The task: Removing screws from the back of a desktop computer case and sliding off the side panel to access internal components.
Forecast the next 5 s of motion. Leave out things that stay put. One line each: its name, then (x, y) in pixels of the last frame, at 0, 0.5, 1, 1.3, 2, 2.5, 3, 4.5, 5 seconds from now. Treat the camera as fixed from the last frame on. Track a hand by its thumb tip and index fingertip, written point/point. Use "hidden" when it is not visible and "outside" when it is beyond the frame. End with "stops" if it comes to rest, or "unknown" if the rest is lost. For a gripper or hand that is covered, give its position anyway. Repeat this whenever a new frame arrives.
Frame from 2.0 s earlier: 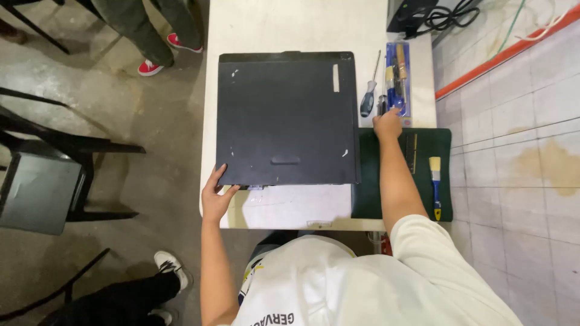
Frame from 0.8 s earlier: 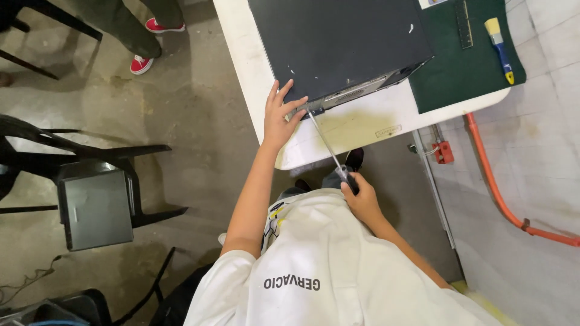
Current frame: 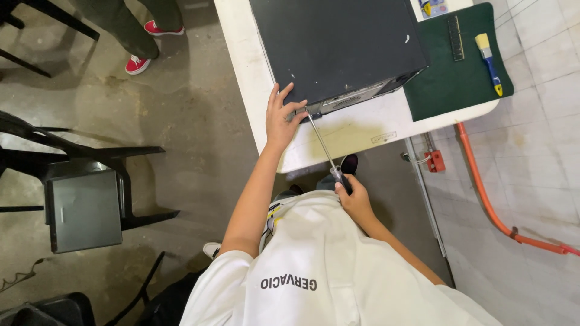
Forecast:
left hand: (308, 112)/(307, 102) (308, 111)/(306, 102) (305, 110)/(306, 102) (307, 113)/(308, 102) (298, 116)/(287, 99) (319, 123)/(311, 121) (313, 121)/(315, 117) (305, 106)/(307, 109) (302, 109)/(308, 108)
right hand: (339, 184)/(336, 180) (339, 180)/(333, 181) (339, 178)/(338, 170) (343, 173)/(328, 171) (341, 184)/(350, 159) (344, 184)/(347, 172) (333, 187)/(335, 180) (346, 182)/(357, 176) (353, 186)/(355, 182)

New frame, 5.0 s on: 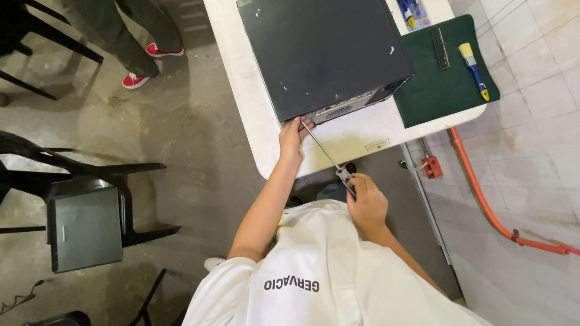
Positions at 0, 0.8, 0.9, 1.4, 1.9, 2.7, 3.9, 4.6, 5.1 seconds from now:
long black-handled screwdriver: (330, 158) (354, 160) (351, 162) (355, 146) (354, 136) (357, 138) (353, 135) (348, 151) (334, 161)
right hand: (349, 190)/(351, 185) (372, 188)/(375, 181) (372, 186)/(374, 177) (380, 156)/(375, 150) (379, 141)/(371, 132) (382, 137)/(373, 131) (375, 147)/(361, 134) (365, 155)/(353, 153) (347, 189)/(346, 170)

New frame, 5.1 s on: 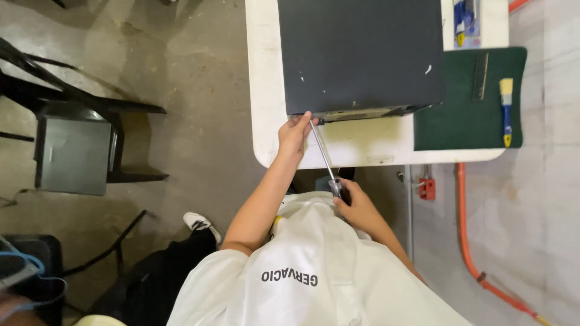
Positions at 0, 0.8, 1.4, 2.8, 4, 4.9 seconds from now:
long black-handled screwdriver: (329, 168) (327, 162) (323, 172) (349, 137) (364, 130) (364, 130)
left hand: (307, 113)/(306, 115) (309, 112)/(310, 113) (309, 113)/(312, 113) (307, 110)/(312, 111) (372, 111)/(371, 114) (399, 78)/(400, 70)
right hand: (333, 200)/(339, 180) (328, 186)/(337, 186) (323, 186)/(316, 178) (364, 149)/(364, 138) (376, 129)/(369, 121) (434, 82)/(436, 80)

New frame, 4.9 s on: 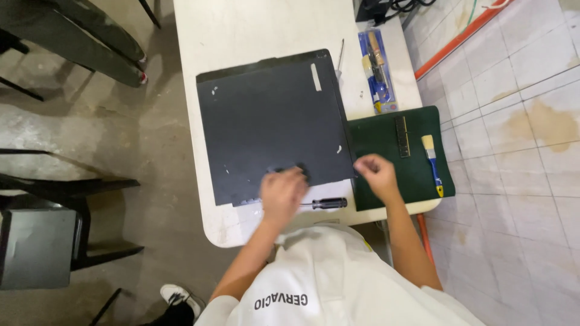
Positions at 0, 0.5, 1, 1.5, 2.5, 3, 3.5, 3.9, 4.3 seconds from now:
left hand: (305, 182)/(304, 175) (225, 175)/(208, 166) (222, 168)/(209, 166) (224, 166)/(211, 165) (268, 202)/(274, 177) (269, 200)/(274, 189) (269, 201)/(271, 187) (245, 205)/(233, 180) (243, 203)/(229, 182)
right hand: (354, 165)/(356, 163) (370, 147)/(374, 144) (381, 140)/(388, 132) (339, 150)/(352, 132) (327, 185)/(317, 165) (328, 185)/(320, 179) (330, 188)/(330, 163) (341, 184)/(345, 163) (341, 183)/(342, 167)

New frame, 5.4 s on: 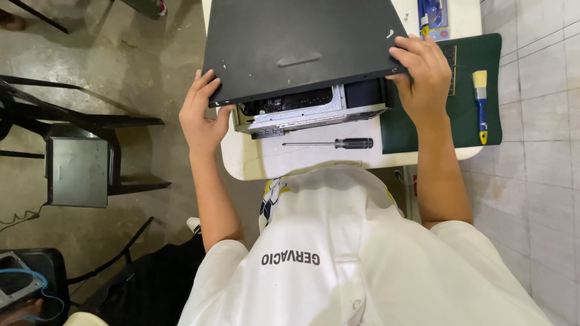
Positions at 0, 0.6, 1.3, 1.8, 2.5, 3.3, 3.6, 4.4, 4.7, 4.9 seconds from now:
black computer case side panel: (304, 32) (302, 49) (298, 51) (299, 51) stops
small silver screw: (408, 82) (408, 82) (408, 82) (408, 82) (408, 82) (408, 82) (408, 82) (333, 149) (321, 144) (313, 141)
left hand: (232, 103)/(218, 81) (252, 126)/(239, 105) (256, 130)/(244, 111) (256, 132)/(246, 114) (257, 130)/(224, 93) (253, 124)/(240, 96) (254, 121)/(243, 98) (329, 151)/(332, 148) (279, 135)/(279, 131) (265, 127)/(266, 124)
right hand: (392, 75)/(393, 50) (370, 108)/(375, 90) (367, 115)/(367, 98) (367, 116)/(368, 102) (367, 117)/(377, 79) (424, 84)/(428, 74) (404, 86)/(410, 78) (335, 148)/(330, 147) (346, 149)/(348, 130) (344, 151)/(344, 137)

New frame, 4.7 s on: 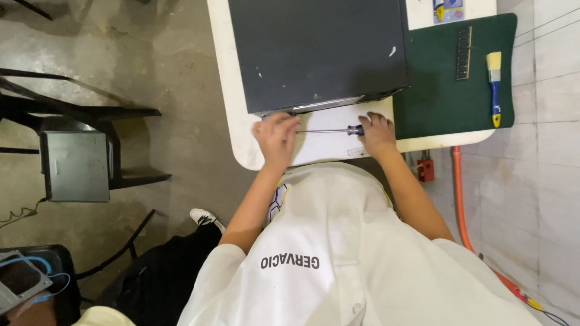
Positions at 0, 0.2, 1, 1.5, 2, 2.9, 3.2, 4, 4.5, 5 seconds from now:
long black-handled screwdriver: (341, 131) (337, 131) (325, 151) (324, 153) (320, 157) (325, 156) (321, 157) (313, 155) (308, 167) (303, 170)
small silver screw: (335, 132) (327, 129) (292, 117) (291, 118) (297, 117) (307, 116) (301, 114) (299, 111) stops
left hand: (297, 124)/(298, 120) (283, 115)/(284, 113) (288, 117)/(285, 115) (288, 118)/(286, 116) (285, 123)/(283, 122) (285, 124)/(285, 103) (277, 106)/(273, 79) (278, 108)/(257, 75) (277, 110)/(257, 76) (274, 112)/(234, 82)
right hand: (358, 136)/(360, 117) (356, 138)/(356, 124) (337, 174)/(343, 160) (335, 176)/(341, 162) (336, 180)/(341, 167) (332, 186)/(336, 170) (328, 183)/(331, 168) (318, 182)/(325, 168) (312, 185)/(316, 188) (307, 179)/(297, 183)

